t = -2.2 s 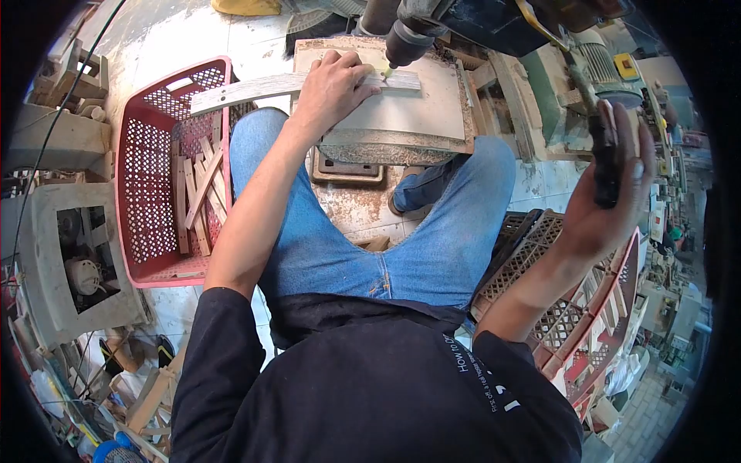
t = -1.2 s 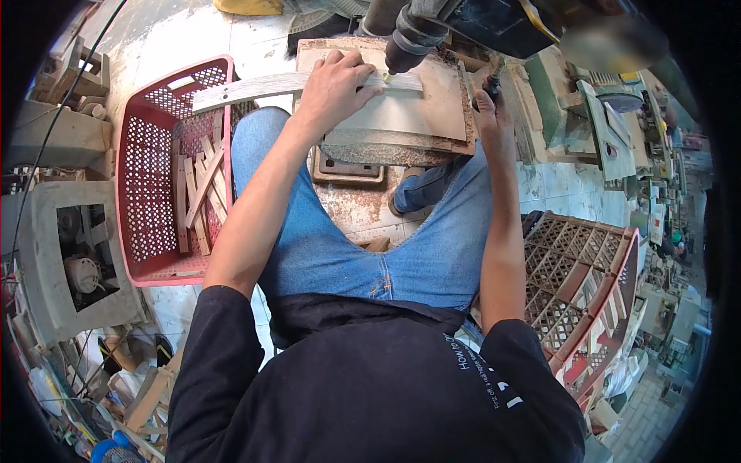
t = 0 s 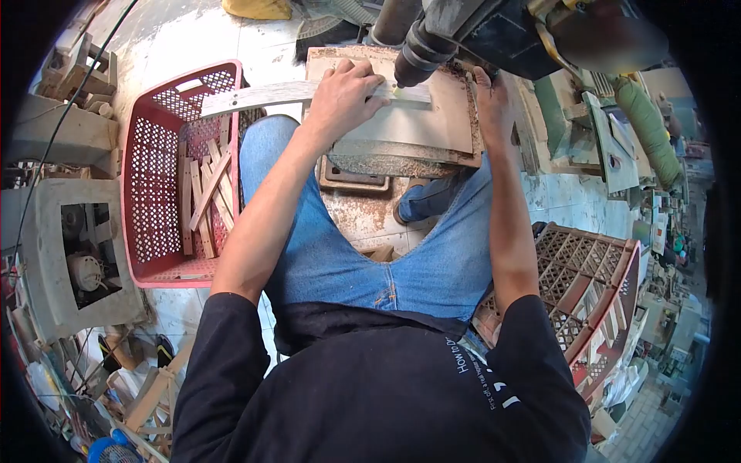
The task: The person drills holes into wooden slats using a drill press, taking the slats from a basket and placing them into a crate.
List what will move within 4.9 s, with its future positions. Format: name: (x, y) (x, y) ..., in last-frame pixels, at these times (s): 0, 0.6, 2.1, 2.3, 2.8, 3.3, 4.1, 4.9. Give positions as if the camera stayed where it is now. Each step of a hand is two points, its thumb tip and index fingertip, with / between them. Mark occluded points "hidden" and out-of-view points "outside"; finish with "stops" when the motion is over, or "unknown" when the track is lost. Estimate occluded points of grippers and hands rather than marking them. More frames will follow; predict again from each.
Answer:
pale curved wooden slat: (308, 91) (312, 91) (246, 115) (296, 103) (325, 103) (309, 98) (310, 92) (311, 91)
drill press feed lever with black grip: (490, 69) (573, 161) hidden hidden hidden hidden hidden (660, 69)
left hand: (384, 99)/(379, 80) (384, 102)/(380, 81) (156, 103)/(157, 103) (217, 81)/(213, 82) (338, 114)/(329, 91) (387, 110)/(380, 85) (388, 100)/(381, 80) (391, 101)/(381, 81)
right hand: (477, 69)/(486, 62) (593, 186)/(556, 154) (427, 144)/(421, 128) (406, 152)/(405, 125) (421, 128)/(421, 112) (421, 117)/(423, 98) (476, 81)/(478, 69) unknown

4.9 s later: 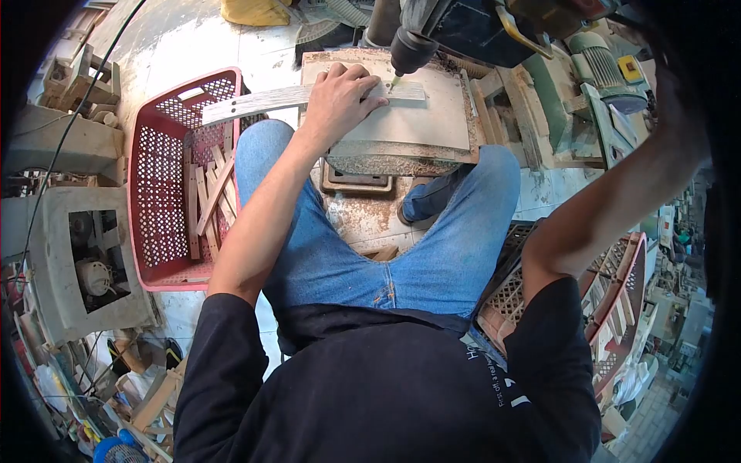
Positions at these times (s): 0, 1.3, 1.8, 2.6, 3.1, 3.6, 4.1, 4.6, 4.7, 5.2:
drill press feed lever with black grip: (648, 46) (636, 130) (623, 138) (537, 127) (501, 108) (499, 108) (493, 94) (486, 82) (484, 75) (501, 110)

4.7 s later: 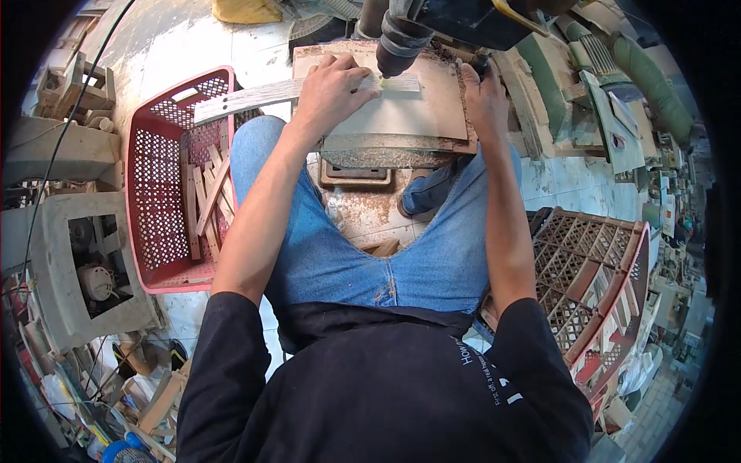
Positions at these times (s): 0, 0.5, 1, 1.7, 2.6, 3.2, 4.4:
pale curved wooden slat: (296, 90) (297, 90) (292, 92) (227, 126) hidden hidden hidden
drill press feed lever with black grip: (480, 64) (499, 99) hidden hidden hidden hidden hidden
left hand: (373, 94)/(366, 73) (372, 94)/(366, 72) (367, 99)/(361, 76) (290, 105)/(285, 81) (260, 94)/(259, 82) (299, 99)/(298, 89) (294, 101)/(294, 89)
right hand: (464, 67)/(481, 57) (485, 110)/(484, 104) (598, 119)/(552, 85) (550, 132)/(535, 112) (605, 221)/(596, 199) (619, 302)/(622, 292) (617, 267)/(619, 265)

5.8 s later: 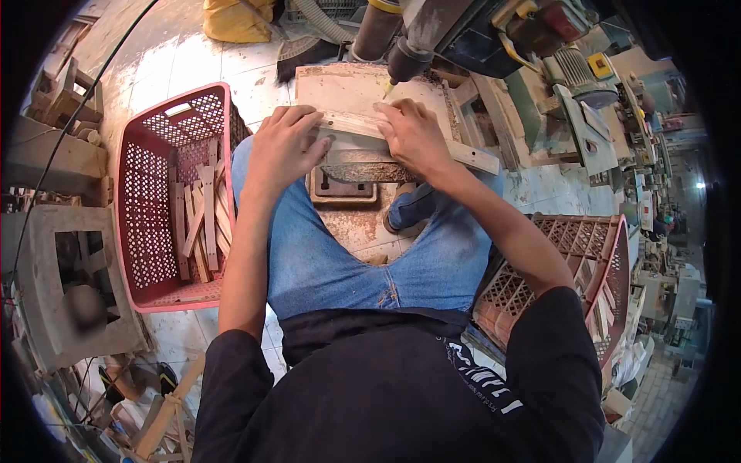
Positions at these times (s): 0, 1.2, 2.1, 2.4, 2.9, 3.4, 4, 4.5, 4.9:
light tan wooden slat: (399, 133) (309, 108) (301, 106) stops
drill press feed lever with black grip: hidden hidden hidden hidden (627, 57) (628, 89) (622, 101) (614, 114) (606, 118)
left hand: (324, 138)/(319, 117) (370, 118)/(362, 96) stops
right hand: (383, 127)/(383, 115) (409, 122)/(412, 103) (505, 69)/(493, 54) unknown

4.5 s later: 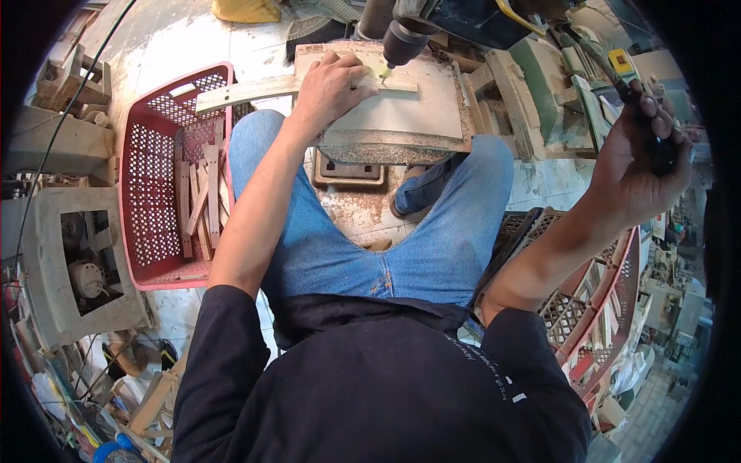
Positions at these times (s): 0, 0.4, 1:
drill press feed lever with black grip: (637, 106) (627, 110) (616, 116)
right hand: (684, 148)/(670, 134) (677, 157)/(666, 139) (668, 164)/(654, 146)

